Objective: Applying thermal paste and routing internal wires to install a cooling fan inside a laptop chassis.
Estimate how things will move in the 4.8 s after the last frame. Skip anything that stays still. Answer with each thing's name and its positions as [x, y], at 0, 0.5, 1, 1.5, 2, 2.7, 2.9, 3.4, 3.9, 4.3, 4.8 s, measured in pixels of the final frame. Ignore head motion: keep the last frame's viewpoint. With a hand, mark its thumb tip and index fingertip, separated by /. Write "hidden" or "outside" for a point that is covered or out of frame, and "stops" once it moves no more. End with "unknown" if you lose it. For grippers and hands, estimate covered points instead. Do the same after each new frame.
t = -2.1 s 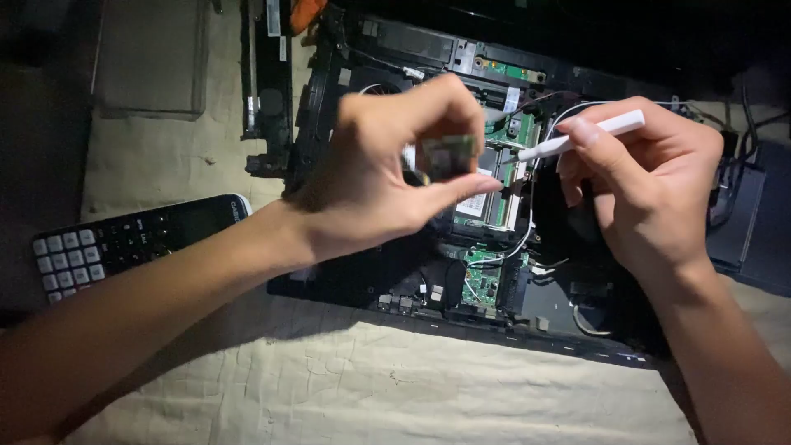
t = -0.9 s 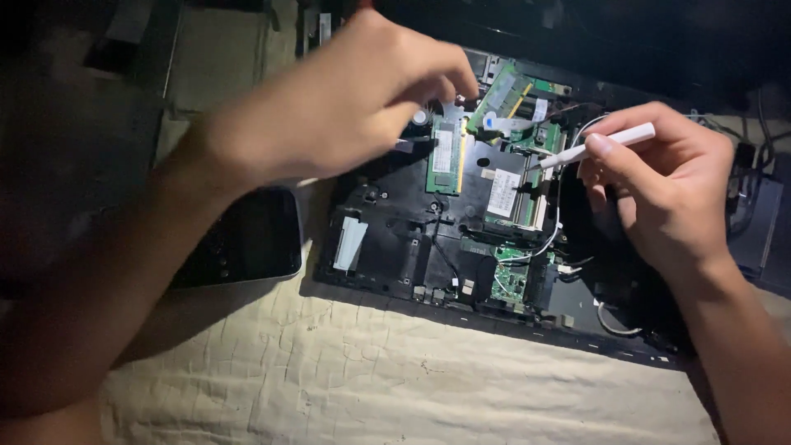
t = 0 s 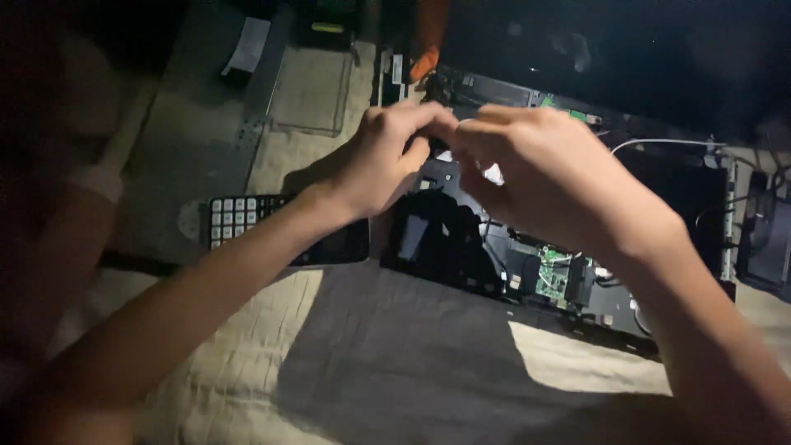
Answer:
left hand: [421, 142]/[460, 136] [405, 155]/[448, 146] [409, 139]/[449, 126] [410, 136]/[438, 129] [400, 151]/[448, 123] [423, 129]/[446, 133] [413, 156]/[447, 138] [414, 156]/[445, 137] [429, 149]/[445, 141] [409, 159]/[445, 141] [410, 152]/[443, 139]
right hand: [469, 160]/[469, 165] [452, 163]/[471, 162] [443, 149]/[432, 128] [437, 150]/[421, 125] [449, 165]/[429, 132] [460, 170]/[459, 155] [447, 149]/[465, 146] [448, 179]/[462, 145] [451, 168]/[450, 145] [448, 157]/[471, 153] [457, 179]/[469, 178]

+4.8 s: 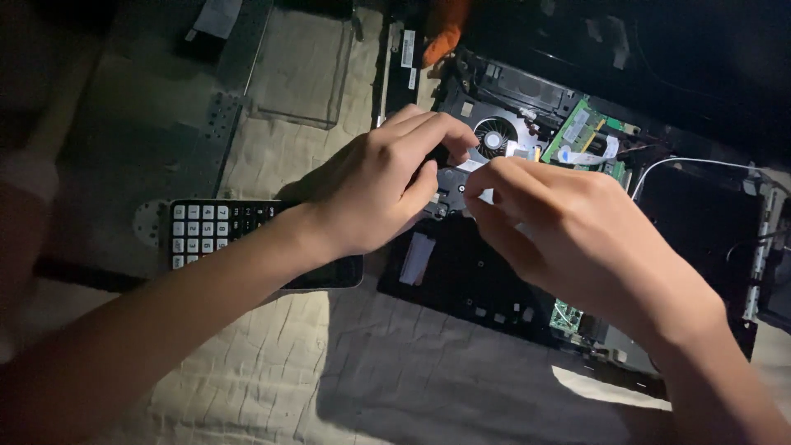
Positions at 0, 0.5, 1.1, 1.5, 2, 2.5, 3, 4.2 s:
left hand: [424, 162]/[467, 151] [422, 161]/[469, 144] [430, 176]/[468, 148] [456, 187]/[469, 151] [434, 168]/[468, 148] [427, 166]/[475, 144] [437, 166]/[477, 148] [431, 163]/[473, 150]
right hand: [481, 203]/[497, 206] [460, 208]/[497, 225] [460, 181]/[466, 173] [469, 176]/[467, 159] [458, 174]/[469, 151] [444, 212]/[450, 164] [470, 209]/[465, 135] [471, 221]/[458, 154]

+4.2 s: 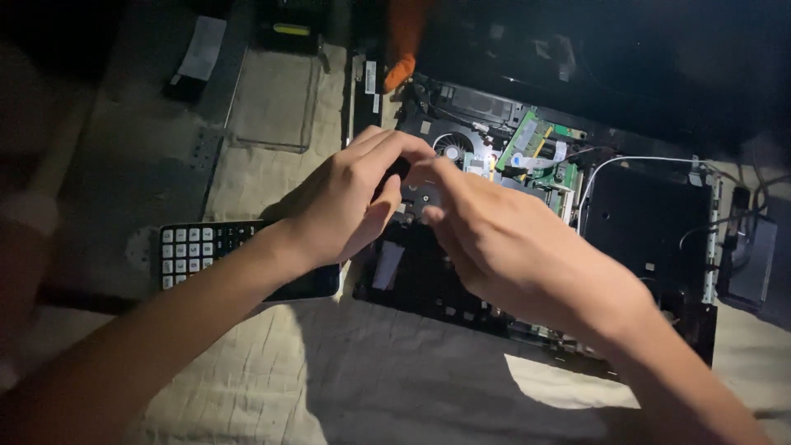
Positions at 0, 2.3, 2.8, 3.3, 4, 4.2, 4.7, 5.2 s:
green RAM stick with white label: [525, 141] [532, 134] [507, 170] [493, 179] [355, 127] [311, 111] [305, 98] [305, 98]
green RAM stick with orange and white label: [478, 166] [478, 166] [478, 166] [478, 166] [478, 166] [478, 166] [488, 228] [410, 175]
left hand: [391, 177]/[427, 163] [532, 152]/[497, 125] [508, 195]/[507, 147] [469, 204]/[471, 141] [342, 125]/[343, 76] [292, 104]/[294, 65] [487, 235]/[473, 214] [454, 195]/[459, 183]

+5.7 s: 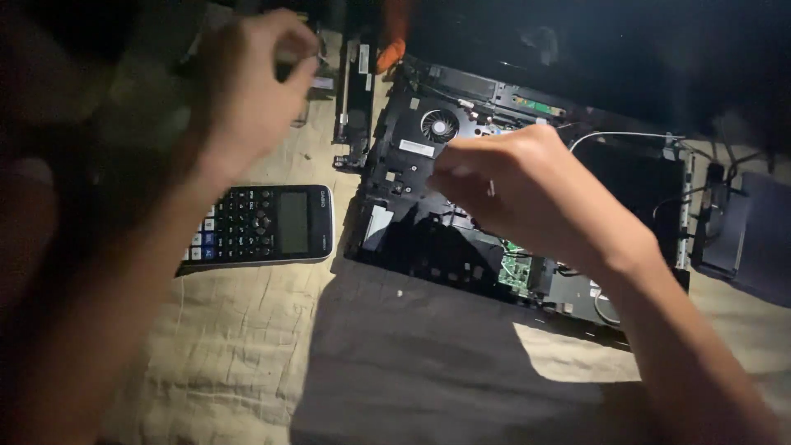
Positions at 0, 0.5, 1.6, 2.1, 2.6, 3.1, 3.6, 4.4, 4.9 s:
left hand: [314, 67]/[317, 50] [422, 134]/[421, 142] [415, 137]/[415, 145] [417, 138]/[416, 144] [415, 135]/[417, 147] [421, 140]/[421, 145] stops
right hand: [439, 184]/[446, 192] [423, 182]/[432, 187] [413, 190]/[408, 162] [410, 177]/[414, 155] [414, 171]/[404, 148] [456, 188]/[462, 192] [454, 188]/[467, 187] [450, 195]/[450, 188] [448, 192]/[462, 192]

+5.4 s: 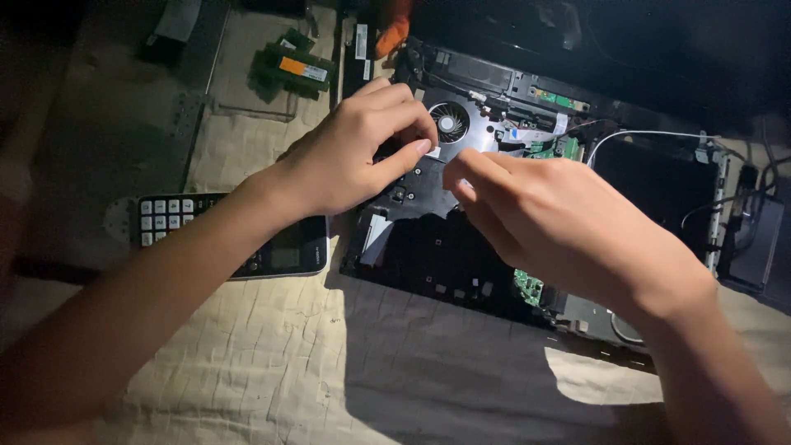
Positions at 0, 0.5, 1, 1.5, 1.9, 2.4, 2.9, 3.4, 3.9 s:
right hand: [453, 204]/[484, 198] [467, 208]/[436, 174] [467, 212]/[458, 197] [459, 197]/[460, 168] [475, 190]/[466, 170] [444, 195]/[458, 171] [441, 190]/[467, 179] [455, 196]/[454, 179] [454, 206]/[478, 192]

